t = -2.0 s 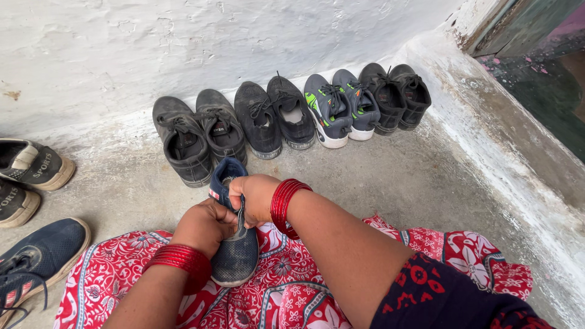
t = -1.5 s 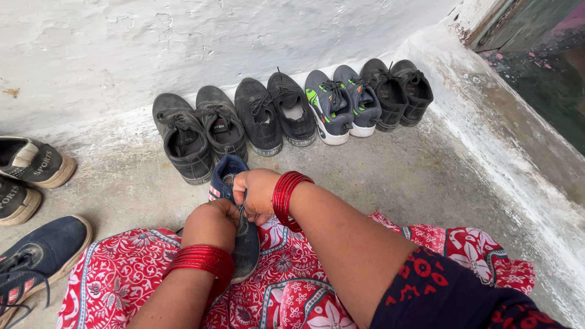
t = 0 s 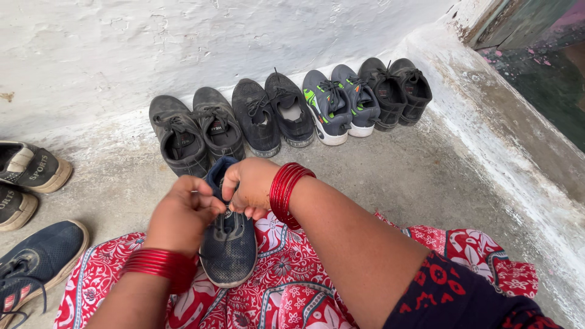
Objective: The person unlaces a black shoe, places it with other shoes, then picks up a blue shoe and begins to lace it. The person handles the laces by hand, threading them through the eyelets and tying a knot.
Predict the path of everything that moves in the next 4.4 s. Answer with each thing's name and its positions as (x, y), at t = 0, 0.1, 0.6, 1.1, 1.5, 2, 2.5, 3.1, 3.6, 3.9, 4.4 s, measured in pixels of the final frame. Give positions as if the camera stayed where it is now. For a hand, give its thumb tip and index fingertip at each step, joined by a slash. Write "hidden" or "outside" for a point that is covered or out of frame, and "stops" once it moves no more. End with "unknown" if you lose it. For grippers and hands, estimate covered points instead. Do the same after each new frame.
navy blue sneaker with pink stripes: (227, 224) (226, 224) (227, 224) (227, 224) (235, 226) (235, 225) (237, 226) (235, 227) (217, 161) (244, 151) (238, 163)
dark blue shoelace: (222, 207) (220, 207) (204, 219) (196, 220) (228, 215) (235, 219) (234, 217) (235, 221) (231, 182) (251, 181) (243, 194)
left hand: (214, 209)/(210, 195) (211, 211)/(206, 193) (206, 213)/(207, 189) (193, 197)/(189, 197) (227, 222)/(226, 220) (230, 228)/(232, 223) (234, 228)/(235, 221) (231, 226)/(229, 222) (222, 183)/(220, 180) (243, 179)/(242, 175) (232, 193)/(231, 189)
right hand: (233, 209)/(227, 200) (231, 210)/(225, 203) (224, 205)/(225, 208) (225, 203)/(241, 209) (231, 207)/(250, 224) (238, 208)/(251, 223) (237, 208)/(252, 223) (239, 220)/(246, 226) (238, 173)/(244, 182) (262, 168)/(260, 173) (256, 182)/(253, 184)

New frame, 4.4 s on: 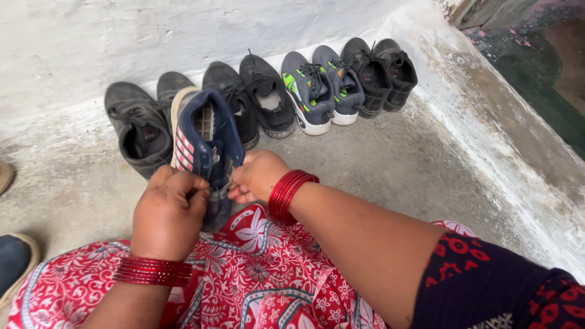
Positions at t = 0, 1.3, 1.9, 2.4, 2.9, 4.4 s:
navy blue sneaker with pink stripes: (210, 155) (210, 149) (197, 159) (184, 163) (180, 164) (186, 163)
dark blue shoelace: (216, 190) hidden hidden (197, 196) (193, 199) (205, 197)
left hand: (203, 190)/(201, 186) (218, 190)/(217, 188) (205, 188)/(207, 190) (194, 200)/(193, 194) (192, 204)/(192, 201) (196, 194)/(197, 191)
right hand: (231, 175)/(229, 177) (229, 185)/(223, 178) (220, 189)/(218, 190) (216, 200)/(209, 198) (204, 201)/(207, 195) (213, 197)/(213, 194)

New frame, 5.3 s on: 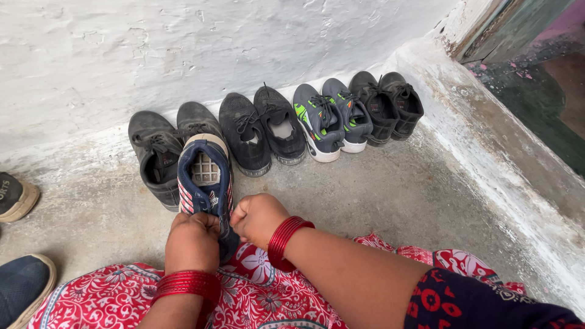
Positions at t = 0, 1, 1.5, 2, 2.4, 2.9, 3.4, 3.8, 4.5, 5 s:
left hand: (214, 228)/(215, 223) (213, 228)/(214, 225) (214, 228)/(216, 224) (215, 227)/(215, 223) (219, 233)/(218, 227) (219, 229)/(220, 226) (219, 231)/(221, 227) (224, 233)/(225, 230) (226, 231)/(227, 227) (227, 228)/(225, 227)

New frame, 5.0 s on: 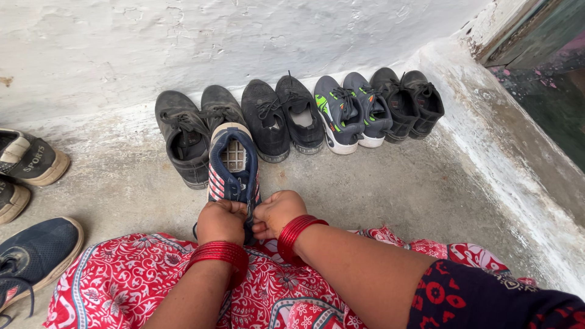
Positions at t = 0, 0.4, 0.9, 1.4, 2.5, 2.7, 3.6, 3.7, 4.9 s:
navy blue sneaker with pink stripes: (234, 181) (235, 181) (234, 180) (234, 180) (236, 180) (228, 177) (191, 162) (189, 164) (208, 193)
dark blue shoelace: (249, 218) (243, 212) (249, 217) (249, 216) (249, 215) (245, 214) (209, 189) (207, 191) (216, 198)
left hand: (245, 209)/(243, 208) (244, 209)/(242, 206) (238, 213)/(242, 210) (240, 210)/(243, 208) (244, 217)/(243, 208) (241, 216)/(235, 209) (201, 193)/(189, 192) (200, 195)/(189, 194) (206, 195)/(210, 205)
right hand: (255, 211)/(256, 212) (251, 208)/(264, 204) (258, 210)/(257, 211) (256, 219)/(259, 215) (259, 218)/(257, 211) (251, 211)/(248, 206) (227, 189)/(223, 180) (224, 191)/(224, 184) (230, 209)/(236, 194)

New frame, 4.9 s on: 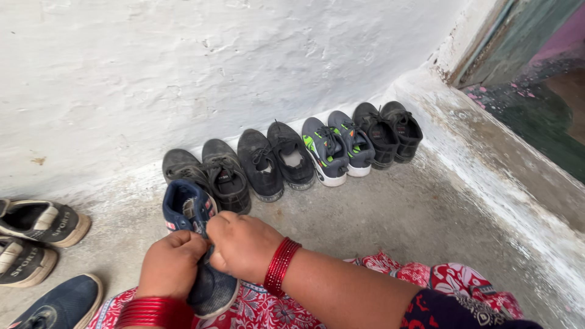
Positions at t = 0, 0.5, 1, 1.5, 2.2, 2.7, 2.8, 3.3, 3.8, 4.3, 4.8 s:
navy blue sneaker with pink stripes: (201, 239) (205, 240) (206, 239) (205, 242) (201, 237) (197, 240) (194, 235) (204, 244) (224, 268) (230, 268) (205, 259)
dark blue shoelace: (208, 243) (214, 237) (222, 250) (226, 245) (237, 233) (222, 232) (214, 226) (224, 234) (234, 259) (232, 263) (222, 266)
left hand: (201, 242)/(206, 250) (203, 242)/(205, 252) (220, 255)/(215, 258) (213, 270)/(214, 261) (198, 249)/(193, 254) (185, 244)/(187, 247) (182, 244)/(183, 245) (155, 266)/(164, 261) (147, 251)/(147, 236) (205, 256)/(200, 255) (183, 240)/(174, 248)
right hand: (218, 252)/(224, 238) (222, 229)/(225, 221) (230, 252)/(230, 247) (232, 228)/(231, 228) (257, 184)/(258, 188) (241, 188)/(240, 193) (232, 185)/(229, 191) (255, 173)/(252, 174) (235, 221)/(237, 210) (231, 245)/(234, 238) (224, 244)/(224, 236)

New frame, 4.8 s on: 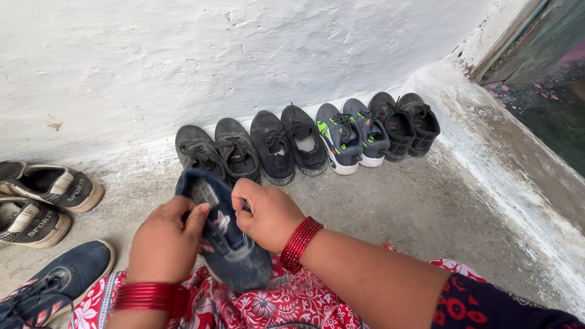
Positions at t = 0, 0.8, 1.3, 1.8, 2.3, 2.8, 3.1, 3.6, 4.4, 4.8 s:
navy blue sneaker with pink stripes: (225, 230) (221, 222) (221, 222) (221, 222) (221, 222) (221, 222) (221, 222) (224, 221) (232, 213) (230, 211)
dark blue shoelace: (239, 239) (189, 214) (204, 196) (200, 209) (211, 227) (191, 222) (205, 243) (190, 261) (242, 234) (247, 234)
left hand: (203, 210)/(193, 218) (177, 202)/(195, 188) (163, 186)/(174, 178) (168, 200)/(169, 193) (206, 214)/(211, 202) (165, 204)/(168, 184) (201, 204)/(207, 194) (171, 207)/(176, 206) (229, 223)/(231, 222) (236, 231)/(233, 228)
right hand: (243, 218)/(244, 210) (218, 224)/(209, 194) (227, 216)/(228, 217) (221, 217)/(213, 221) (215, 230)/(217, 231) (225, 239)/(223, 237) (227, 227)/(222, 213) (241, 224)/(261, 223) (253, 217)/(253, 221) (252, 221)/(254, 228)

